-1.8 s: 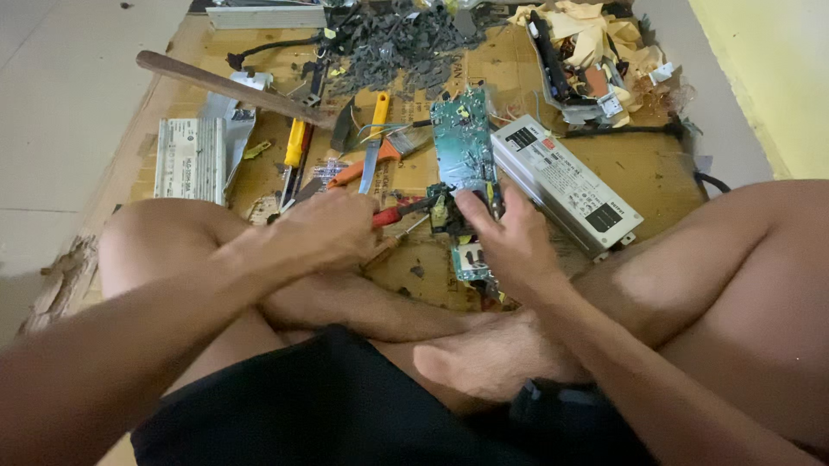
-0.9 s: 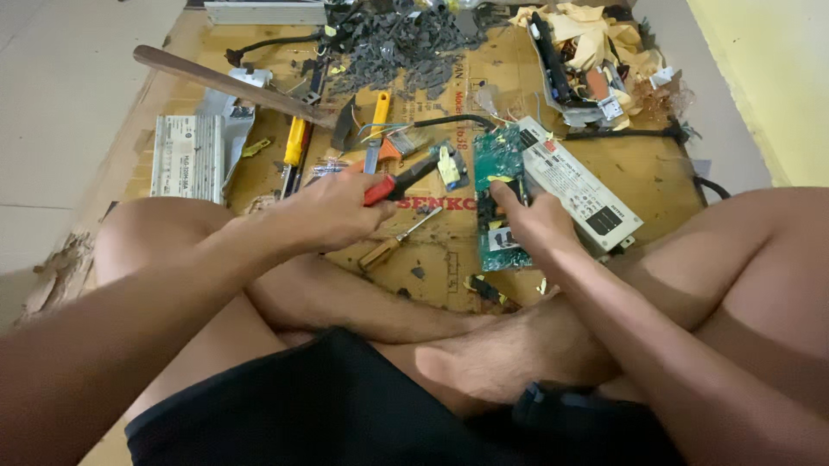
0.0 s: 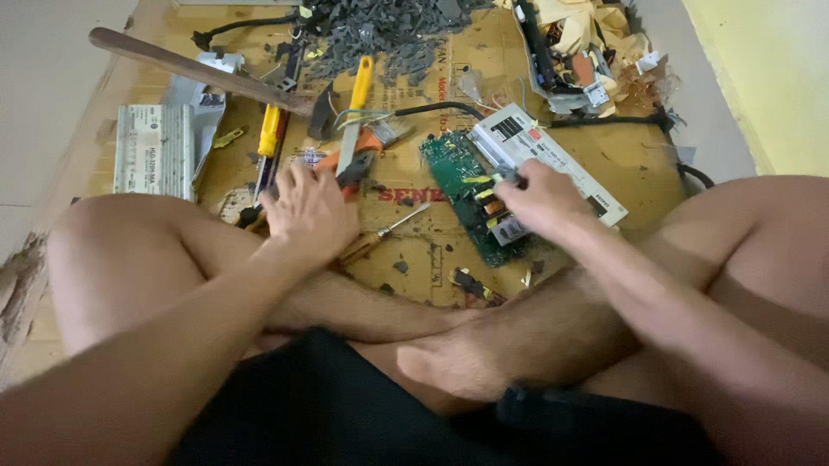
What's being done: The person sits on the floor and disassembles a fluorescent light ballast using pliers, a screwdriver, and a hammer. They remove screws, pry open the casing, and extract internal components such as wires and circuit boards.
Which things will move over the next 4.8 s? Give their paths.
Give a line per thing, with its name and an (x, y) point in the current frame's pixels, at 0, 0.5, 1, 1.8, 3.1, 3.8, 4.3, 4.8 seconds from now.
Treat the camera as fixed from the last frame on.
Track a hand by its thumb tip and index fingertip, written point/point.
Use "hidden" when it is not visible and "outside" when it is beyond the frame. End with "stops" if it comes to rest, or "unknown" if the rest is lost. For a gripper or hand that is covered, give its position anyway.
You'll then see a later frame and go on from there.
green circuit board: (477, 194) (408, 172) (371, 164) stops
red-handled pliers: (339, 185) (294, 197) stops
amber-handled screwdriver: (382, 234) (358, 175) (375, 189) (340, 222) (463, 199) (484, 194) hidden hidden
silver ballast with white label: (547, 163) (547, 163) (520, 179) (494, 219) stops
small black and yellow transformer: (513, 179) (438, 154) (518, 145) (475, 181) (474, 199) (482, 195) (493, 187) (488, 196)
left hand: (343, 197)/(325, 183) (381, 222)/(363, 217) (364, 204)/(366, 206) (369, 229)/(349, 221) (441, 196)/(453, 203) (464, 191)/(449, 192) (477, 188)/(468, 207) (450, 215)/(454, 224)
right hand: (506, 189)/(512, 194) (418, 143)/(414, 151) (496, 154)/(500, 158) (471, 190)/(465, 169) (469, 211)/(481, 195) (468, 207)/(478, 196) (480, 199)/(485, 196) (468, 207)/(483, 197)

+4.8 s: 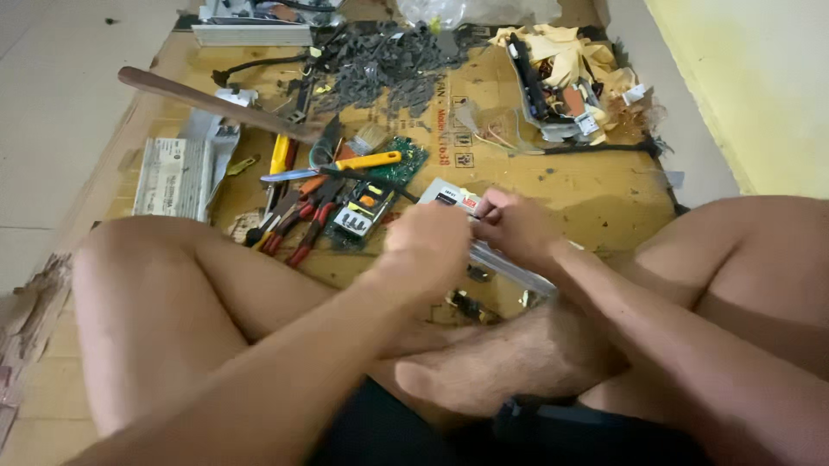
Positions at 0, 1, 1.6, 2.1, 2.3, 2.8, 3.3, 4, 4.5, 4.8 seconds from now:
red-handled pliers: (308, 217) (308, 217) (308, 217) (308, 217) (308, 217) (308, 217) (308, 217) (308, 217) (313, 210) (310, 189)
amber-handled screwdriver: hidden (420, 263) (399, 251) (400, 248) (401, 247) (402, 245) (384, 272) (391, 287) stops
small black and yellow transformer: (482, 219) (468, 222) (466, 217) (476, 206) (476, 205) (457, 221) (459, 218) (471, 215) (485, 223) (494, 230)
left hand: (446, 238)/(450, 246) (433, 255)/(445, 253) (446, 256)/(460, 259) (456, 250)/(462, 262) (456, 247)/(465, 254) (419, 242)/(429, 245) (416, 262)/(424, 259) (404, 277)/(409, 278) (297, 238)/(288, 217) (293, 221)/(279, 197)
right hand: (464, 230)/(478, 220) (463, 233)/(468, 213) (462, 232)/(462, 210) (470, 226)/(467, 206) (477, 229)/(471, 209) (461, 224)/(459, 209) (452, 220)/(460, 215) (474, 225)/(468, 215) (484, 202)/(491, 193) (474, 198)/(477, 196)

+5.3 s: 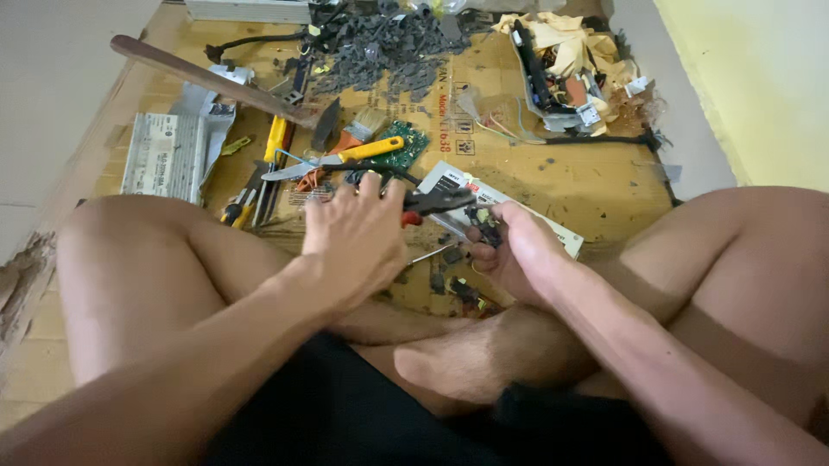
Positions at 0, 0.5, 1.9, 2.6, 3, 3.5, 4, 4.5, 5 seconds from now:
red-handled pliers: (411, 210) (425, 225) (394, 211) (362, 213) (341, 225) stops
amber-handled screwdriver: (414, 261) (414, 261) (414, 261) (414, 261) (400, 270) (431, 226) (457, 222) hidden hidden
small black and yellow transformer: (487, 223) (490, 223) (526, 227) (493, 198) (483, 218) (484, 209) (482, 209) (485, 205) (482, 198)
left hand: (376, 242)/(387, 196) (404, 228)/(399, 226) (367, 234)/(374, 212) (344, 225)/(340, 195) (382, 276)/(388, 267) (415, 227)/(419, 224) (442, 224)/(433, 232) (485, 230)/(471, 242) (459, 214)/(458, 226)
right hand: (490, 211)/(481, 217) (491, 200)/(482, 213) (505, 184)/(503, 187) (470, 210)/(479, 212) (481, 199)/(486, 197) (486, 217)/(485, 195) (478, 221)/(482, 198) (472, 220)/(485, 201) (472, 213)/(485, 196)

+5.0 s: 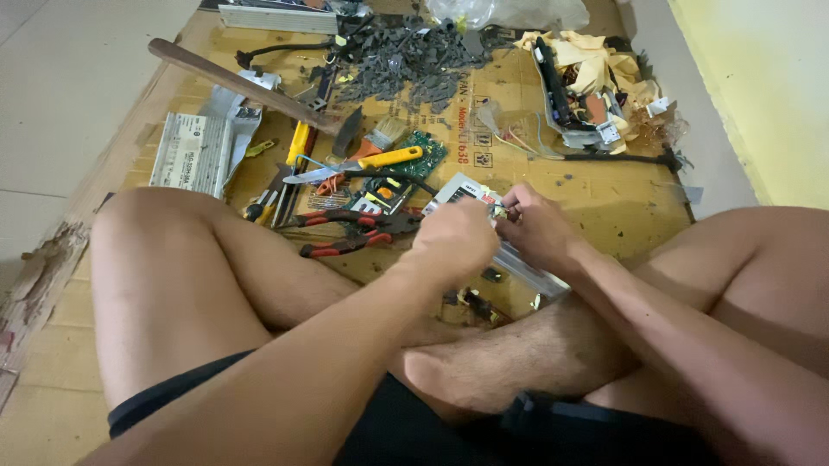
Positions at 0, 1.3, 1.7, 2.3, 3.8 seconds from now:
small black and yellow transformer: (501, 211) (496, 226) (496, 222) (494, 226) (505, 221)
left hand: (478, 226)/(476, 238) (452, 250)/(457, 263) (453, 255)/(463, 261) (472, 240)/(467, 241) (471, 236)/(466, 243)
right hand: (490, 226)/(504, 209) (493, 240)/(492, 221) stops

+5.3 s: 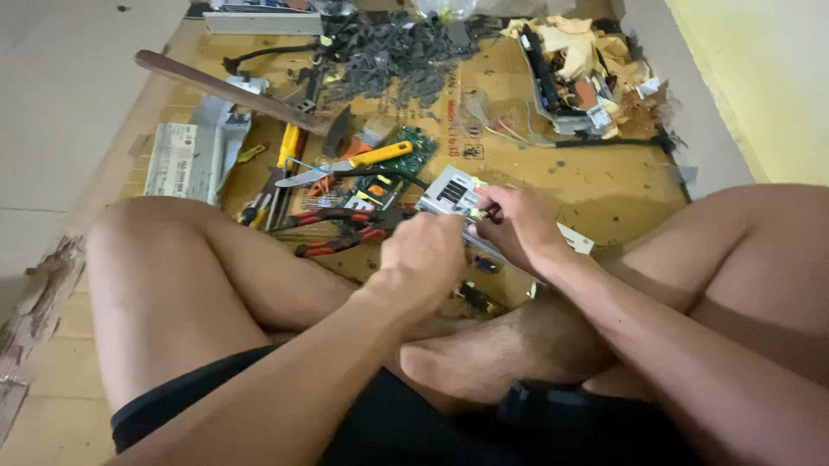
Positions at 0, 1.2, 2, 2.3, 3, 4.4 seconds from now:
red-handled pliers: (352, 225) (352, 225) (352, 225) (352, 225) (380, 211) (376, 239)
amber-handled screwdriver: hidden (452, 228) (424, 264) (418, 267) (418, 267) (461, 247)
left hand: (442, 227)/(450, 241) (444, 244)/(462, 218) (414, 278)/(421, 279) (403, 255)/(410, 246) (360, 231)/(359, 222) (454, 259)/(454, 264)
right hand: (471, 228)/(478, 210) (472, 227)/(482, 209) (495, 204)/(490, 223) (487, 207)/(488, 220) (508, 192)/(492, 194) (496, 226)/(494, 206)

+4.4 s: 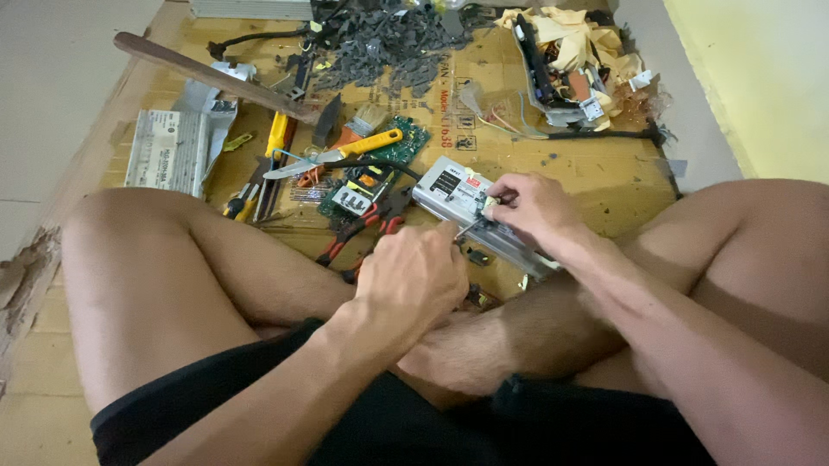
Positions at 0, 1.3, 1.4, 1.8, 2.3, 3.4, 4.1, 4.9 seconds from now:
amber-handled screwdriver: (457, 236) hidden hidden (457, 225) (459, 224) (450, 234) (447, 233) (478, 203)
left hand: (449, 248)/(449, 253) (467, 220)/(471, 230) (467, 210)/(477, 221) (436, 249)/(445, 253) (454, 241)/(459, 241) (450, 244)/(463, 239) (445, 239)/(455, 236) (465, 214)/(466, 219)
right hand: (490, 215)/(489, 195) (489, 207)/(490, 195) (471, 214)/(480, 203) (473, 216)/(483, 202) (472, 208)/(486, 201) (476, 219)/(482, 201) (478, 217)/(484, 201) (475, 210)/(484, 198)

